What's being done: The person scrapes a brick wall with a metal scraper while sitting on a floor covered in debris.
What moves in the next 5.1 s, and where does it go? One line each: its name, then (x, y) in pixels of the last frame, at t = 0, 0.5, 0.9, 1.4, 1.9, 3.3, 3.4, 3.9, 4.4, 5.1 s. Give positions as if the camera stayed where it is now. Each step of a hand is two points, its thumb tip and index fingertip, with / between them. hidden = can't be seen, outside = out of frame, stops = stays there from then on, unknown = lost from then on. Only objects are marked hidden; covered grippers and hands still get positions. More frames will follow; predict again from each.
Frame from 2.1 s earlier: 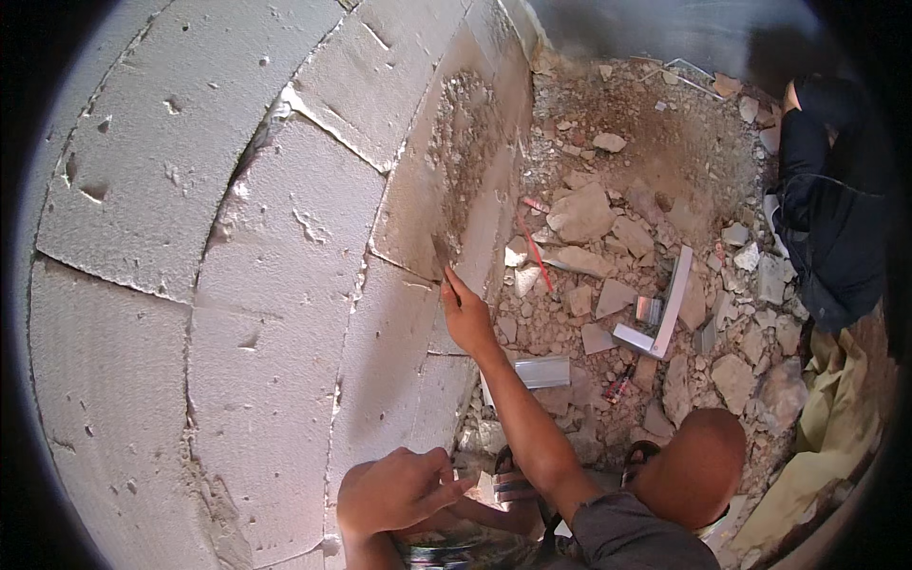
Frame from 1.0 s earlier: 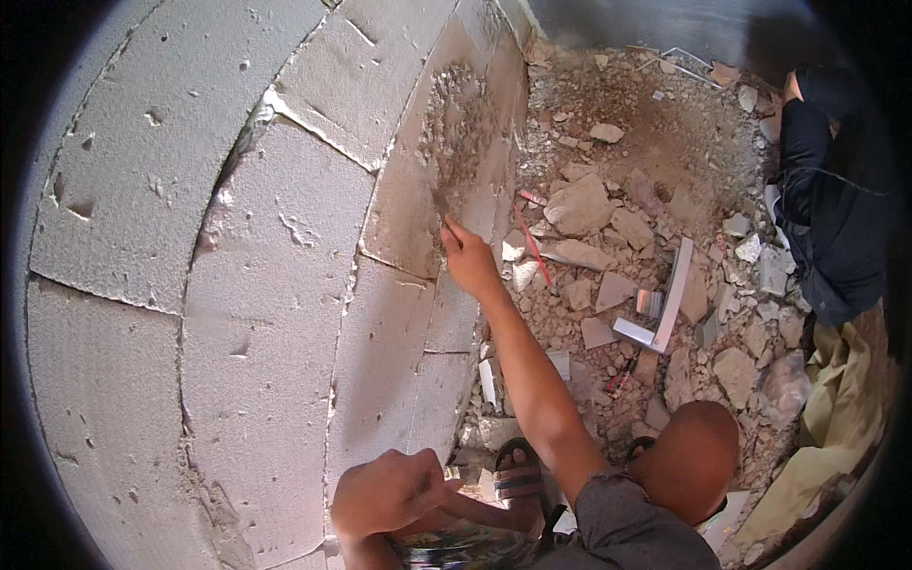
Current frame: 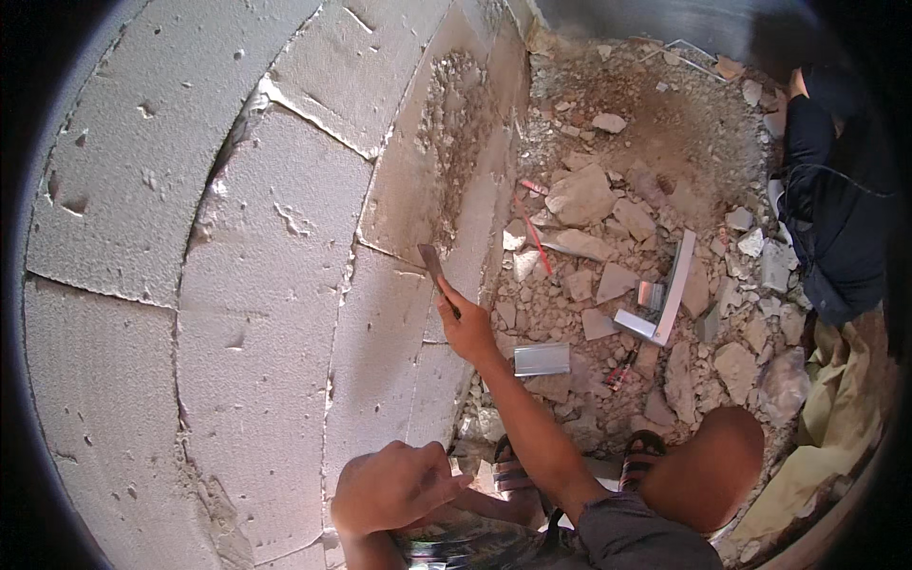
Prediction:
metal scraper: (437, 278) (425, 280) (422, 280) (428, 267) (441, 234) (438, 300) (436, 304) (450, 302) (437, 295) (423, 277)
right hand: (439, 297)/(443, 273) (427, 297)/(430, 279) (424, 299)/(426, 281) (427, 286)/(430, 269) (441, 250)/(445, 238) (437, 318)/(439, 298) (435, 318)/(436, 299) (446, 327)/(450, 306) (434, 311)/(441, 291) (421, 297)/(426, 276)

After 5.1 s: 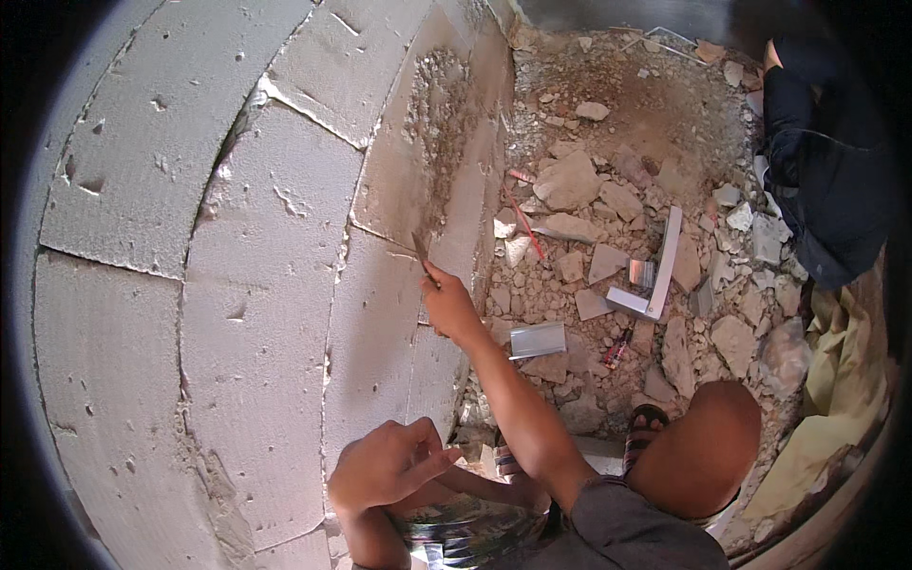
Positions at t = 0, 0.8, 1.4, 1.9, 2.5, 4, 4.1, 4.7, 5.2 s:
metal scraper: (425, 261) (428, 253) (426, 253) (421, 256) (445, 235) (451, 254) (452, 253) (438, 276) (450, 263)
left hand: (454, 454)/(424, 457) (460, 447)/(435, 448) (472, 451)/(439, 453) (467, 447)/(435, 453) (473, 444)/(440, 448) (449, 461)/(426, 458) (448, 461)/(426, 458) (449, 459)/(425, 457) (442, 463)/(420, 460)
right hand: (423, 279)/(427, 260) (423, 267)/(429, 250) (423, 274)/(429, 259) (415, 279)/(422, 260) (436, 246)/(446, 223) (448, 270)/(453, 252) (448, 271)/(453, 252) (438, 287)/(443, 272) (443, 280)/(448, 267)

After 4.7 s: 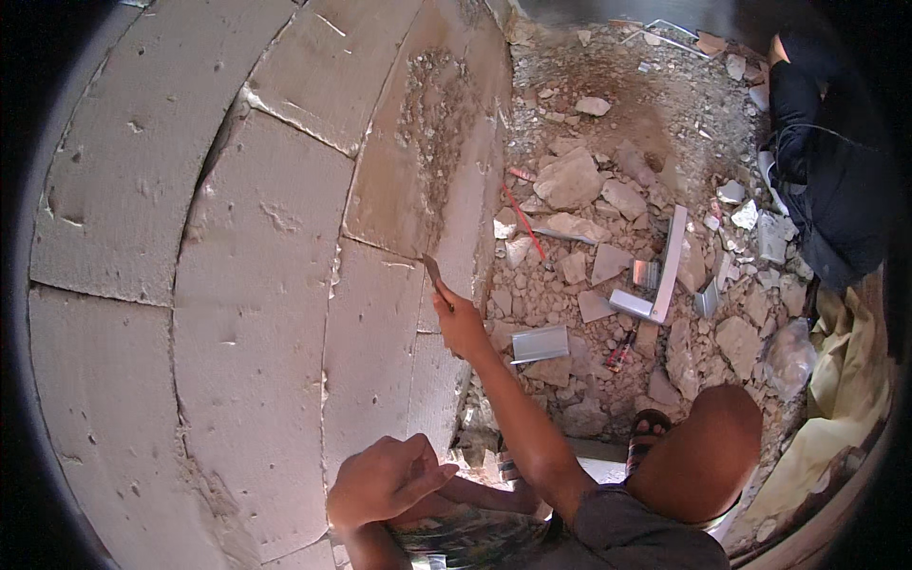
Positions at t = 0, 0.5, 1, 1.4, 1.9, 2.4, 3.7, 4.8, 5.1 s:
metal scraper: (436, 282) (448, 268) (448, 266) (455, 263) (457, 262) (442, 258) (450, 246) (433, 245) (438, 224)
right hand: (435, 294)/(441, 277) (441, 286)/(446, 272) (442, 283)/(447, 264) (451, 278)/(454, 262) (453, 282)/(455, 260) (443, 278)/(447, 254) (447, 271)/(451, 246) (439, 265)/(440, 242) (438, 248)/(439, 227)

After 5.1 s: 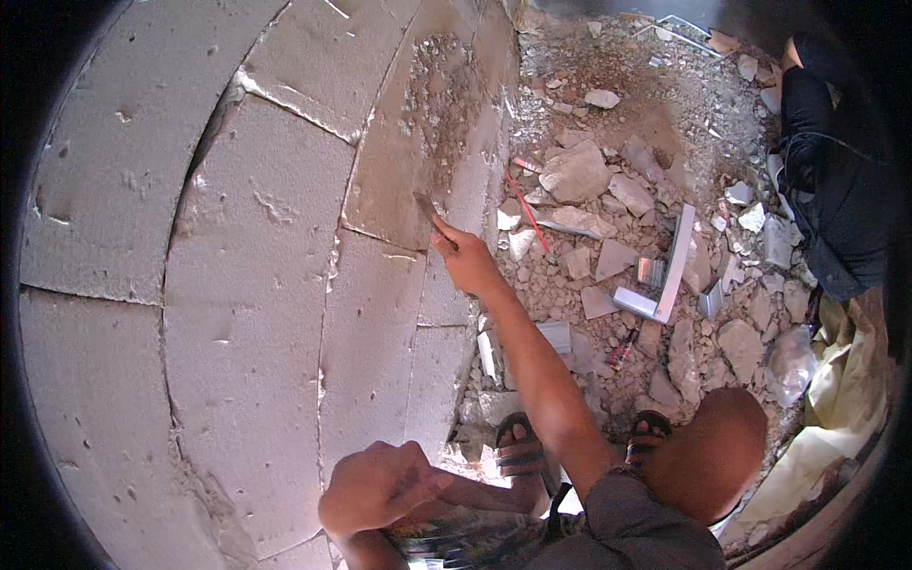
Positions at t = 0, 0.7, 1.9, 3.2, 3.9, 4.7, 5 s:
metal scraper: (432, 217) (415, 229) (413, 219) (415, 197) (403, 199) (454, 239) (449, 257)
left hand: (436, 483)/(416, 478) (444, 476)/(419, 472) (449, 469)/(421, 465) (454, 460)/(428, 459) (449, 462)/(422, 459) (444, 465)/(420, 463) (454, 477)/(430, 469)
right hand: (431, 242)/(433, 220) (411, 239)/(415, 227) (404, 223)/(402, 224) (404, 210)/(402, 210) (394, 204)/(388, 206) (450, 247)/(450, 229) (454, 287)/(454, 251)

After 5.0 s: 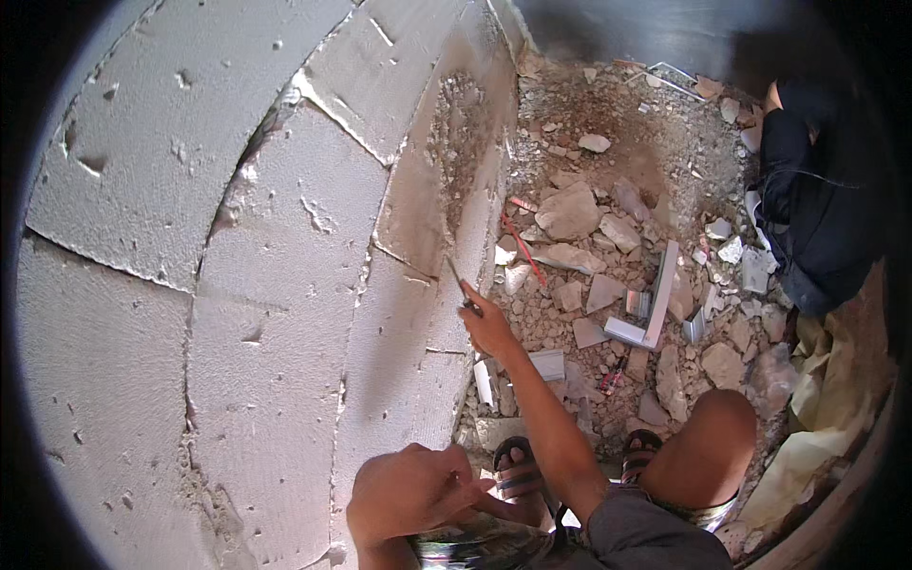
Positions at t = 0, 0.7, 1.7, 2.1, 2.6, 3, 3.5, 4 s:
left hand: (487, 487)/(457, 482) (493, 465)/(472, 456) (451, 466)/(429, 463) (459, 460)/(435, 460) (455, 464)/(431, 468) (457, 458)/(433, 460) (446, 464)/(427, 466) (444, 463)/(425, 469)
right hand: (466, 314)/(466, 280) (457, 297)/(469, 276) (463, 301)/(466, 283) stops

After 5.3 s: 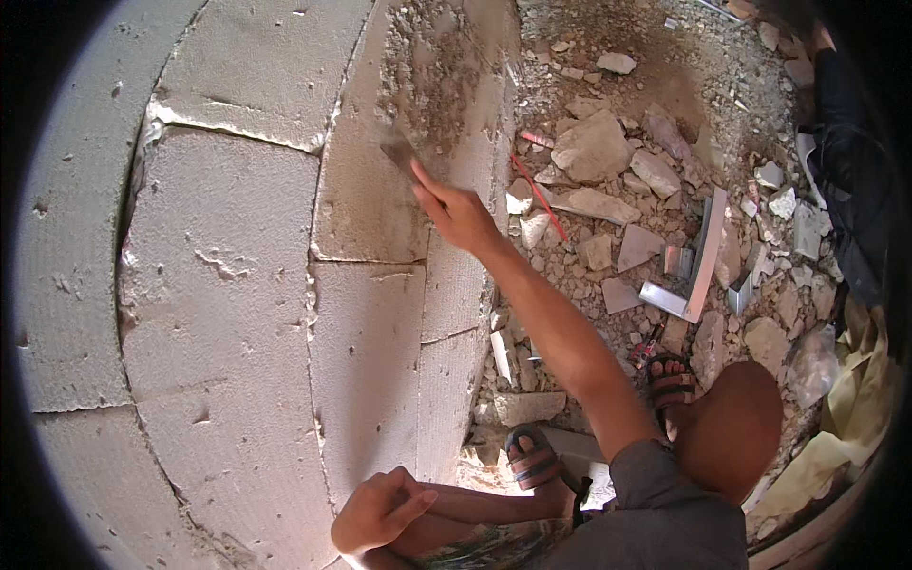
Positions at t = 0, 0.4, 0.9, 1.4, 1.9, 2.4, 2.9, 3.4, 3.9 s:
metal scraper: (409, 167) (483, 256) (463, 215) (460, 167) (428, 161) (433, 156) (445, 147) stops
right hand: (423, 208)/(422, 171) (479, 279)/(484, 252) (464, 236)/(465, 214) (451, 194)/(458, 172) (431, 191)/(436, 163) (425, 184)/(432, 156) (439, 165)/(448, 148) (439, 173)/(448, 152) (432, 161)/(439, 140)

